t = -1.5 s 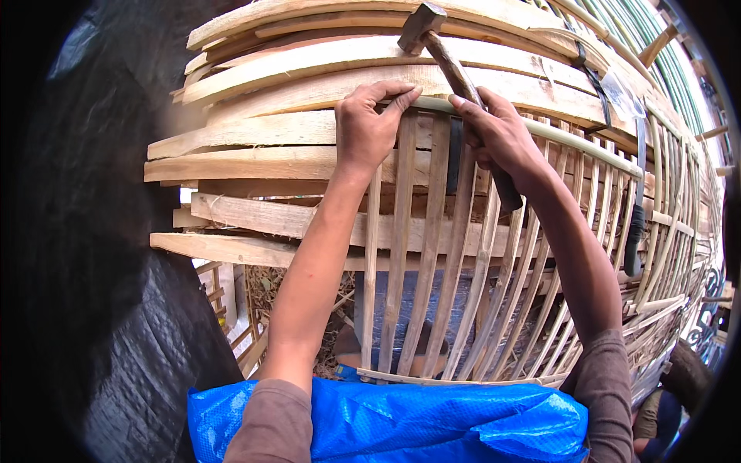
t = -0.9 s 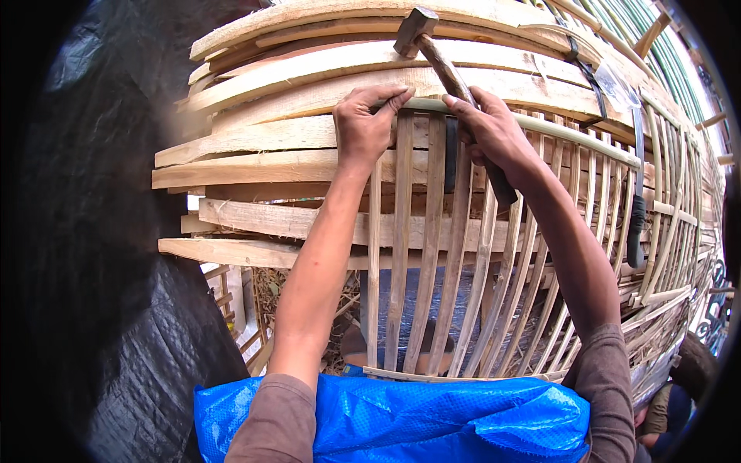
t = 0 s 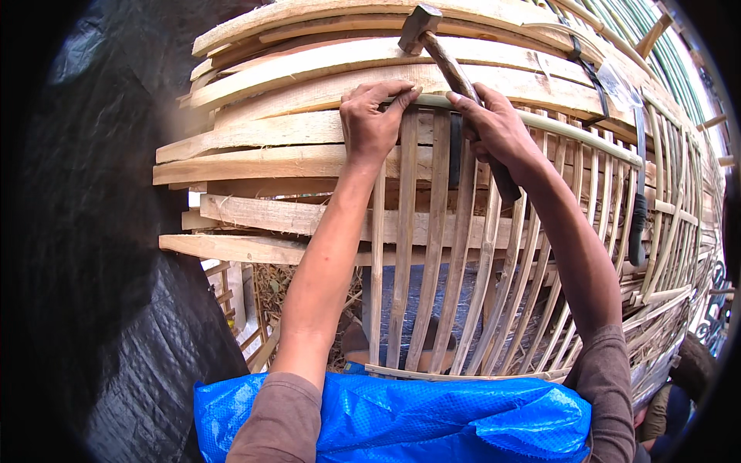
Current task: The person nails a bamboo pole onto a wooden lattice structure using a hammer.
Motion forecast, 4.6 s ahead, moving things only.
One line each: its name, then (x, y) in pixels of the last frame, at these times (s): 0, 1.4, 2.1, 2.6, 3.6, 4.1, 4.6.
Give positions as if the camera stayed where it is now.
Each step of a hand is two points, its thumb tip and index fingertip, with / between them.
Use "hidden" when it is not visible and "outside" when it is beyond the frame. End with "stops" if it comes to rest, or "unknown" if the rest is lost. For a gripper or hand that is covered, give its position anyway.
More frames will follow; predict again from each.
hammer with wooden handle: (453, 76) (465, 100) (474, 84) (457, 108) (465, 88) (464, 100) (461, 96)
left hand: (417, 94)/(411, 89) (422, 93)/(380, 53) (422, 93)/(379, 56) (424, 86)/(384, 53) (429, 110)/(397, 74) (427, 123)/(395, 88) (413, 117)/(397, 89)
right hand: (452, 96)/(461, 113) (477, 150)/(487, 148) (479, 135)/(491, 135) (472, 152)/(484, 149) (478, 142)/(490, 139) (478, 152)/(488, 143) (474, 148)/(486, 145)

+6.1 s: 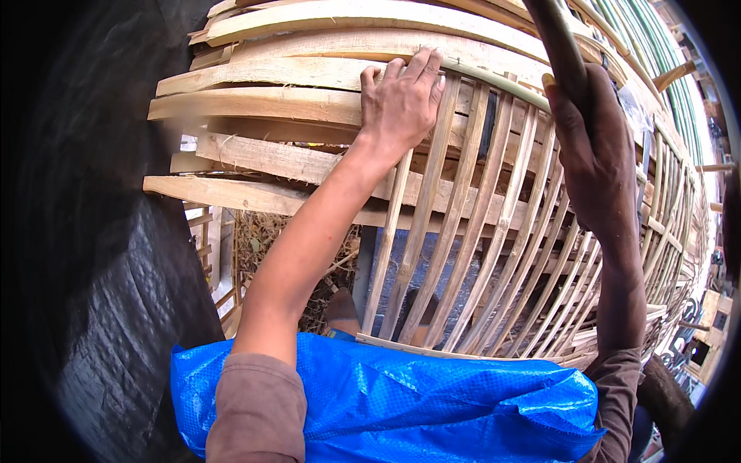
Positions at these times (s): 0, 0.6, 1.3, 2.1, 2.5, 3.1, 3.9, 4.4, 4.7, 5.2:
hammer with wooden handle: (563, 56) (516, 85) (552, 65) (535, 70) (519, 76) (520, 63) (564, 67) (513, 80) (514, 94) (575, 144)
left hand: (441, 83)/(437, 54) (444, 81)/(444, 54) (437, 80)/(440, 53) (438, 88)/(441, 54) (441, 85)/(444, 52) (437, 90)/(437, 56) (439, 86)/(435, 51) (443, 87)/(442, 52) (441, 85)/(439, 51) (460, 60)/(409, 27)
right hand: (556, 87)/(566, 100) (533, 125)/(542, 131) (542, 107)/(555, 111) (543, 117)/(557, 121) (538, 116)/(551, 122) (523, 116)/(540, 123) (549, 111)/(559, 124) (527, 111)/(539, 121) (524, 119)/(535, 126) (573, 190)/(569, 196)

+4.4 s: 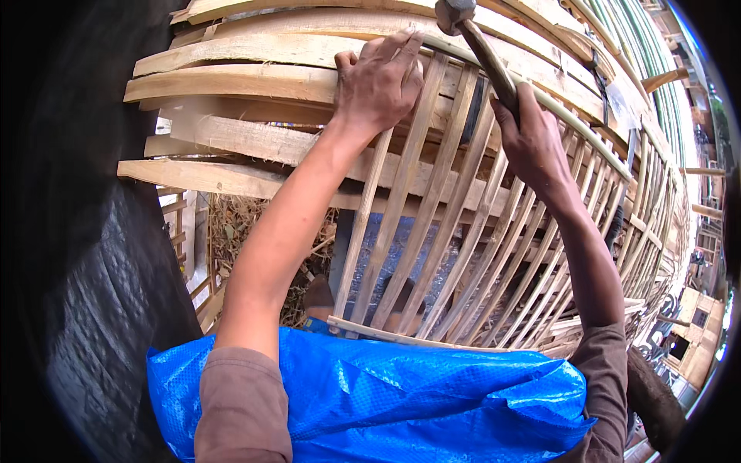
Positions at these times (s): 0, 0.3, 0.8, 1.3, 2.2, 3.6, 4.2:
hammer with wooden handle: (492, 67) (492, 81) (555, 133) (558, 182) (574, 199) (630, 245) (550, 252)
bamboo slat lattice panel: (479, 206) (481, 214) (481, 208) (468, 209) (468, 191) hidden (612, 80)
left hand: (418, 73)/(419, 38) (416, 71)/(415, 37) (437, 46)/(387, 12) (428, 25)/(404, 19) outside unknown
right hand: (506, 99)/(517, 109) (503, 106)/(513, 114) (552, 179)/(548, 185) (556, 222)/(552, 223) (567, 243)/(563, 240) (613, 270)/(605, 265) (538, 268)/(533, 274)

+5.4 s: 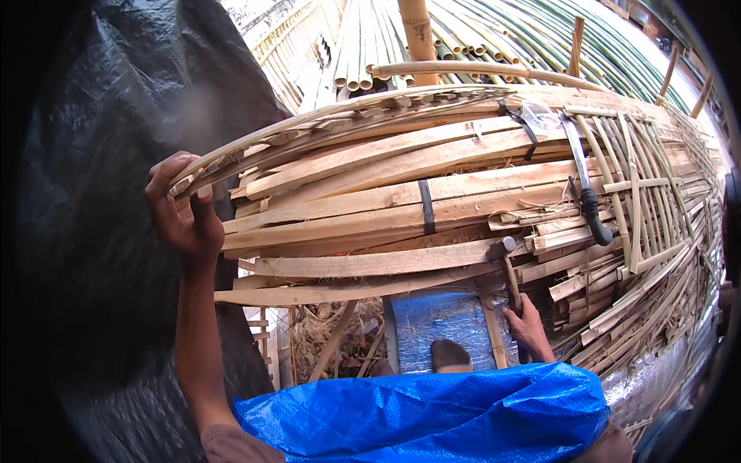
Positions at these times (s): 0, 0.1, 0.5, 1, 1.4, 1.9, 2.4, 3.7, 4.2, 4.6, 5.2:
hammer with wooden handle: (512, 282) (508, 285) (503, 290) (490, 299) (490, 309) (490, 310) (490, 312) (493, 312) (493, 312) (493, 312) hidden
bamboo slat lattice panel: (342, 122) (344, 123) (342, 147) (328, 184) (320, 189) (343, 181) (350, 173) (352, 156) (340, 155) (275, 113) (321, 185)
left hand: (206, 189)/(181, 158) (204, 196)/(179, 162) (246, 252)/(214, 221) (301, 299)/(256, 275) (308, 298)/(266, 265) (296, 294)/(261, 263) (272, 294)/(241, 263) (254, 290)/(226, 257) (245, 272)/(203, 239) (144, 217)/(116, 201) (84, 129)/(94, 121)
right hand: (504, 310)/(511, 302) (503, 311)/(510, 303) (500, 312)/(509, 308) (498, 320)/(506, 312) (498, 327)/(508, 319) (494, 326)/(506, 321) (495, 331)/(504, 315) (451, 154)/(455, 144) (439, 138)/(441, 129) (418, 81)/(417, 62) (412, 17)/outside

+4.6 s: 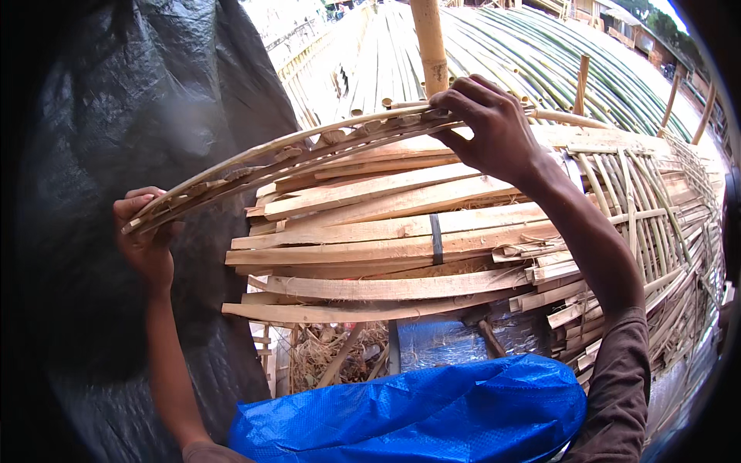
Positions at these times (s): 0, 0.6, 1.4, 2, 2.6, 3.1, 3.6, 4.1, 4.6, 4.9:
bamboo slat lattice panel: (313, 145) (349, 211) (418, 284) (426, 290) (436, 284) (438, 278) stops
left hand: (177, 220)/(149, 200) (124, 125)/(132, 119) (323, 213)/(317, 216) (431, 230)/(418, 204) (438, 236)/(420, 204) (443, 242)/(422, 210) stops
right hand: (435, 126)/(435, 109) (435, 73)/(433, 48) (448, 206)/(454, 197) (452, 213)/(456, 204) (499, 137)/(503, 134) (548, 157)/(544, 153) (549, 156)/(547, 154) stops

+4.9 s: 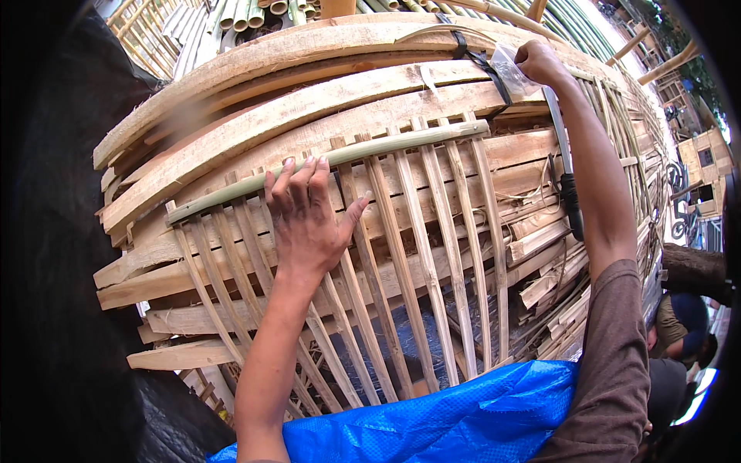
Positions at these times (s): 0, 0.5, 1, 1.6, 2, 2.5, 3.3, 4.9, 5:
bamboo slat lattice panel: (368, 266) (361, 271) (353, 276) (355, 295) stops
small metal nail: hidden hidden (468, 29) (337, 125) (311, 139) (302, 139) (316, 135) (314, 142) (311, 146)
right hand: (518, 67)/(516, 63) (513, 56)/(515, 54) (484, 37)/(470, 29) (343, 125)/(341, 121) (318, 138)/(316, 131) (309, 140)/(307, 133) (323, 138)/(320, 131) (320, 143)/(321, 139) (320, 145)/(321, 141)

